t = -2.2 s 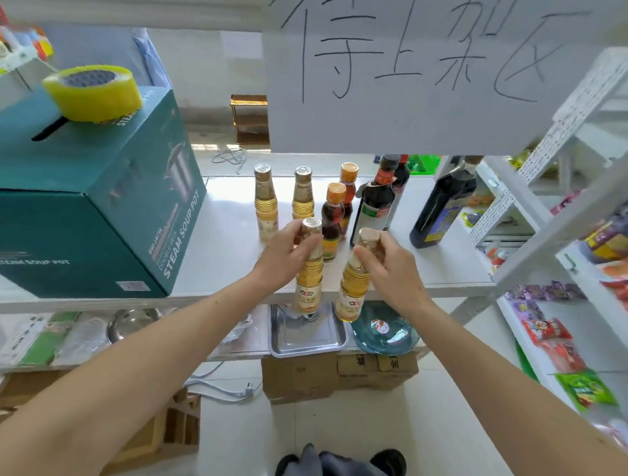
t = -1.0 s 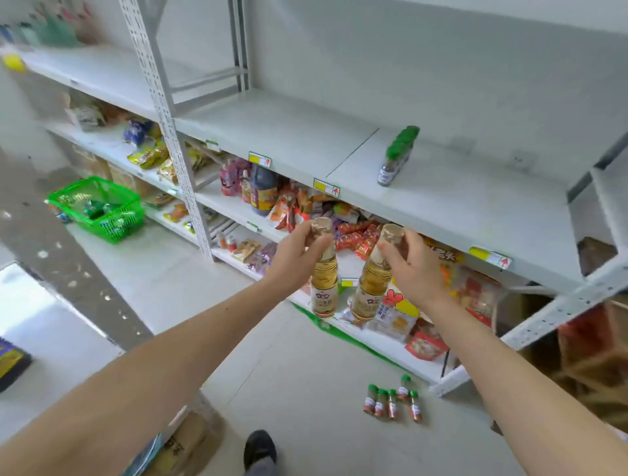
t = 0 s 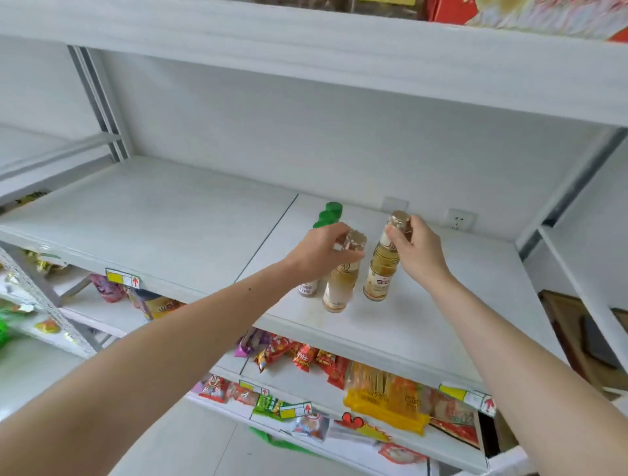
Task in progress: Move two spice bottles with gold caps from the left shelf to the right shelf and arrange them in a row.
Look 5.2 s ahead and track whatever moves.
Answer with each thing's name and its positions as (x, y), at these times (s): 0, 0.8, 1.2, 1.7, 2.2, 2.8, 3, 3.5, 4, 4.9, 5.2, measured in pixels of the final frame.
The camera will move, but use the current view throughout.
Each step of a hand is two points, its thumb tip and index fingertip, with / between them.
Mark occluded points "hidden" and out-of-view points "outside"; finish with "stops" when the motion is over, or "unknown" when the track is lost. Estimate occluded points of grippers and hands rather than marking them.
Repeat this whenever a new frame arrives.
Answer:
gold-capped bottle of yellow liquid: (342, 277) (345, 242) (350, 239) (351, 238) stops
gold-capped bottle of yellow liquid: (385, 259) (363, 219) (364, 213) (365, 213) stops
left hand: (360, 251)/(352, 244) (356, 223)/(356, 214) (358, 218)/(355, 211) (362, 216)/(356, 209) (361, 214)/(358, 204) (363, 216)/(355, 202) (360, 218)/(347, 203) (313, 229)/(308, 213) (154, 331)/(150, 311) unknown
right hand: (388, 225)/(395, 231) (359, 197)/(363, 197) (358, 194)/(363, 196) (361, 196)/(367, 200) (379, 216)/(375, 225) (382, 224)/(377, 235) (383, 232)/(378, 242) (362, 252)/(356, 256) (207, 322)/(203, 321) unknown

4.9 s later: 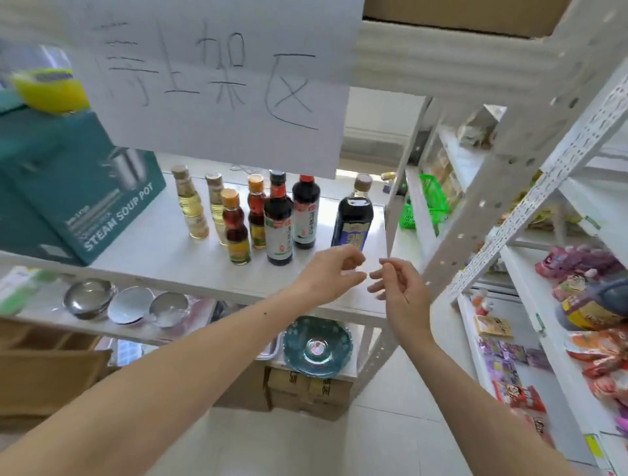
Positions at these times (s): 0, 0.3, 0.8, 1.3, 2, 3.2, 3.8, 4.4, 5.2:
gold-capped bottle of yellow liquid: (190, 204) (190, 204) (190, 204) (192, 204) (150, 222) outside outside outside outside
gold-capped bottle of yellow liquid: (218, 209) (218, 209) (218, 209) (215, 209) (170, 230) outside outside outside outside
left hand: (364, 273)/(362, 261) (235, 231)/(231, 226) (179, 188)/(165, 175) (190, 177)/(188, 171) (148, 186)/(154, 174) outside outside outside outside
right hand: (386, 267)/(379, 263) (254, 224)/(248, 221) (189, 176)/(204, 169) (208, 189)/(212, 187) (162, 198)/(173, 191) outside outside outside outside

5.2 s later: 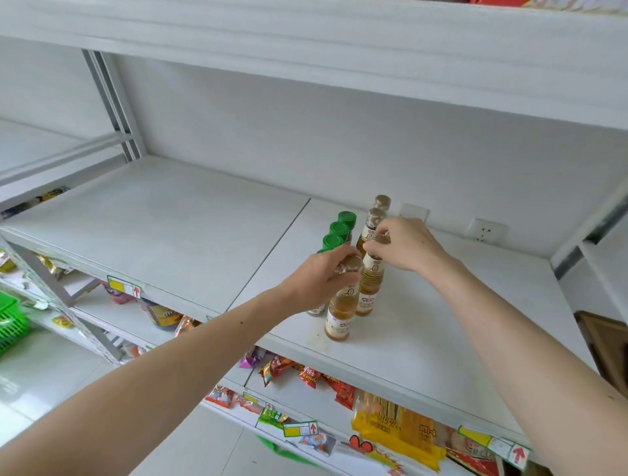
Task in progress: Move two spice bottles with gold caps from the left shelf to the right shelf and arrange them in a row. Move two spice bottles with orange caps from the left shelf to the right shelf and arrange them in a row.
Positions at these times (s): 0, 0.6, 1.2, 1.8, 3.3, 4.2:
gold-capped bottle of yellow liquid: (343, 300) (345, 296) (349, 293) (353, 287) stops
gold-capped bottle of yellow liquid: (370, 280) (367, 275) (368, 269) (370, 260) hidden hidden
left hand: (357, 273)/(359, 257) (359, 272)/(360, 251) (362, 269)/(359, 251) (366, 265)/(362, 247) (292, 282)/(287, 263) outside
right hand: (369, 245)/(381, 247) (369, 239)/(383, 243) (364, 236)/(378, 242) (363, 234)/(374, 234) (330, 228)/(340, 211) unknown

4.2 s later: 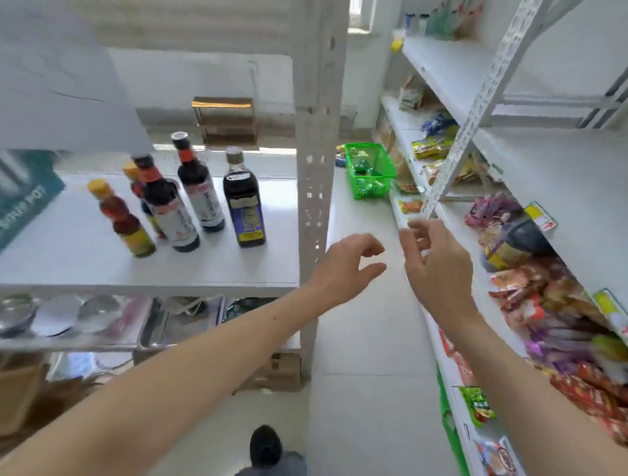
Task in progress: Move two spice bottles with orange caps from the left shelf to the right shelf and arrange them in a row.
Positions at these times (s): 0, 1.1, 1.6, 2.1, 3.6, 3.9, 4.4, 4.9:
orange-capped bottle of dark oil: (124, 220) (124, 220) (113, 219) (76, 222) (175, 258) (305, 296) (603, 390) outside
orange-capped bottle of dark oil: (142, 196) (142, 196) (129, 204) (116, 211) (212, 267) (356, 330) outside outside
left hand: (383, 265)/(379, 251) (114, 209)/(95, 188) (101, 199)/(98, 190) (65, 198)/(57, 193) (173, 236)/(175, 231) (319, 281)/(317, 273) outside outside
right hand: (405, 231)/(410, 228) (114, 171)/(124, 163) unknown

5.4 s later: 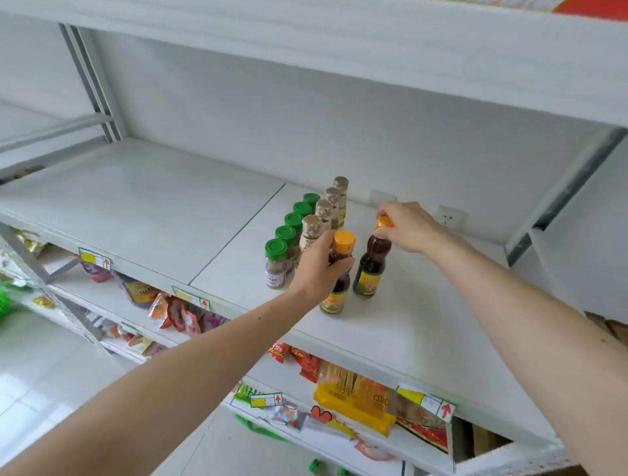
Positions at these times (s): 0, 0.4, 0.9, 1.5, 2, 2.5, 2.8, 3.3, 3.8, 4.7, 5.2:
orange-capped bottle of dark oil: (338, 275) (346, 270) (343, 270) (341, 271) (341, 270) (342, 265) (343, 262) stops
orange-capped bottle of dark oil: (373, 259) (369, 253) (367, 253) (361, 244) (356, 238) stops
left hand: (351, 258)/(347, 241) (355, 256)/(349, 247) (345, 306)/(331, 276) (347, 308)/(329, 281) (346, 304)/(329, 282) (346, 298)/(330, 285) (345, 294)/(330, 283) (350, 289)/(327, 278) (349, 291)/(328, 279) stops
right hand: (377, 230)/(379, 216) (368, 227)/(370, 211) (366, 282)/(378, 258) (351, 278)/(358, 263) (347, 275)/(353, 262) (350, 277)/(357, 260) (352, 277)/(359, 260) (352, 278)/(358, 259) (351, 276)/(356, 260) stops

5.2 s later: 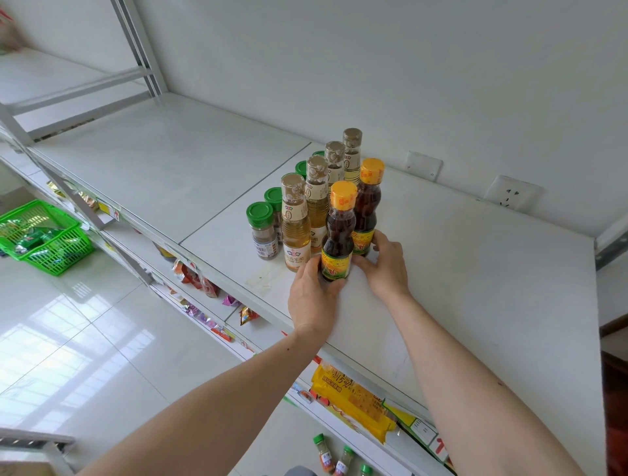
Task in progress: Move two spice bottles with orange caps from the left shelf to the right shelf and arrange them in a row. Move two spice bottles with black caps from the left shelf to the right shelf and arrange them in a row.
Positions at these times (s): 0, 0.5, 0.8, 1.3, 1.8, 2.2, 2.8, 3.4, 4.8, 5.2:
left hand: (344, 277)/(325, 253) (343, 277)/(326, 254) (343, 281)/(325, 257) (307, 306)/(293, 277) (37, 385)/(34, 358) outside unknown
right hand: (352, 254)/(363, 234) (351, 254)/(365, 233) (352, 255)/(368, 233) (367, 287)/(385, 272) (94, 368)/(104, 347) outside unknown

